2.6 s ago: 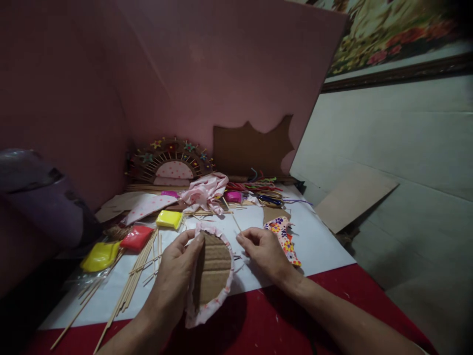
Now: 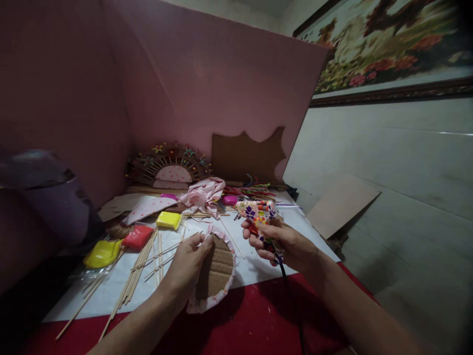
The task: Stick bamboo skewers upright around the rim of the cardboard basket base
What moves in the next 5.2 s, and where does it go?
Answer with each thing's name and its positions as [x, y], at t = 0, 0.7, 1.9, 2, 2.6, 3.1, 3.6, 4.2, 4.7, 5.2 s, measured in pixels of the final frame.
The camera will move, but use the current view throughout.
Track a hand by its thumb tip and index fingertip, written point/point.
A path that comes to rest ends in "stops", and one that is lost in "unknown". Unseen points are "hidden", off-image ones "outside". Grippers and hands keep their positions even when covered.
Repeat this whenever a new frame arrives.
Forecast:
fabric-edged semicircular cardboard base: [214, 269] [220, 271] [223, 270] [223, 270] [223, 269] [222, 269] [219, 270] stops
floral hot glue gun: [259, 218] [252, 229] [252, 235] stops
left hand: [218, 235]/[220, 243] [227, 245]/[228, 244] [226, 250]/[231, 246] [226, 251]/[231, 247] [229, 248]/[231, 242] [228, 248]/[231, 241] [226, 246]/[232, 241] [226, 248]/[232, 242] [226, 250]/[233, 246] [228, 249]/[234, 245]
right hand: [260, 228]/[248, 224] [245, 241]/[242, 252] [245, 249]/[251, 262] [245, 248]/[252, 260] [246, 249]/[254, 261] [246, 249]/[253, 262] [246, 247]/[253, 259] [247, 247]/[252, 260] [247, 245]/[256, 259] [246, 248]/[257, 264]

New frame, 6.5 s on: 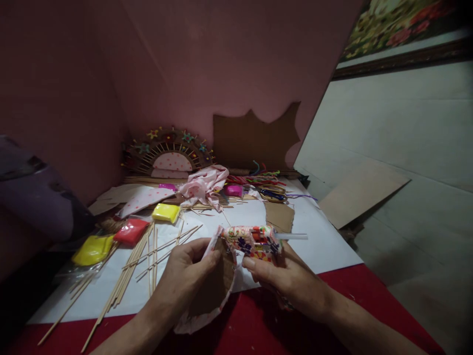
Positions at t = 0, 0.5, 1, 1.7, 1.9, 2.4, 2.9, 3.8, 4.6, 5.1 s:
right hand: [247, 258]/[254, 271] [249, 255]/[258, 273] [250, 255]/[252, 272] [251, 255]/[259, 281] [250, 255]/[251, 267] [249, 258]/[257, 276] [248, 259]/[253, 274] [249, 257]/[257, 275] [248, 259]/[253, 275] [251, 254]/[268, 276]

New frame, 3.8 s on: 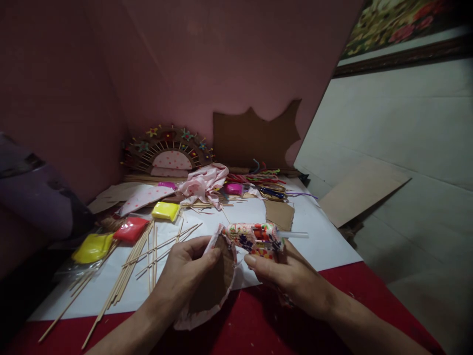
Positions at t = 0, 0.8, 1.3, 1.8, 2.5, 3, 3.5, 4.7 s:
fabric-edged semicircular cardboard base: [213, 277] [213, 277] [212, 277] [212, 277] [211, 278] [199, 265] [200, 267] [215, 301]
bamboo skewer: [226, 217] [226, 217] [226, 217] [226, 217] [226, 217] [226, 217] [226, 217] [250, 219]
floral hot glue gun: [256, 239] [254, 241] [258, 237] [257, 237] [273, 215] [281, 219] [283, 230] hidden
left hand: [224, 250]/[233, 242] [226, 251]/[234, 244] [223, 249]/[232, 240] [225, 251]/[233, 242] [223, 245]/[228, 242] [208, 234]/[210, 237] [207, 234]/[209, 236] [227, 265]/[234, 252]
right hand: [249, 255]/[256, 273] [248, 257]/[253, 272] [250, 252]/[267, 274] [251, 252]/[268, 274] [265, 225]/[263, 244] [280, 226]/[285, 220] [283, 230]/[289, 223] [256, 206]/[258, 215]

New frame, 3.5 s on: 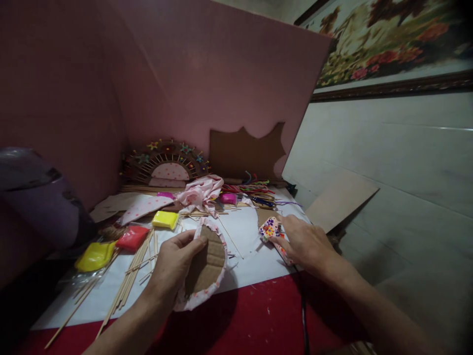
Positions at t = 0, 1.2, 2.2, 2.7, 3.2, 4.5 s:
fabric-edged semicircular cardboard base: [204, 265] [219, 290] [219, 288] [220, 291] [221, 295] [224, 300]
bamboo skewer: [231, 238] [246, 222] [248, 224] [248, 226] stops
left hand: [210, 237]/[211, 239] [228, 261]/[233, 250] [228, 259]/[238, 245] [230, 263]/[240, 254] [229, 268]/[239, 259] [233, 273]/[244, 271]
right hand: [273, 233]/[278, 227] [251, 212]/[253, 219] [252, 213]/[257, 222] stops

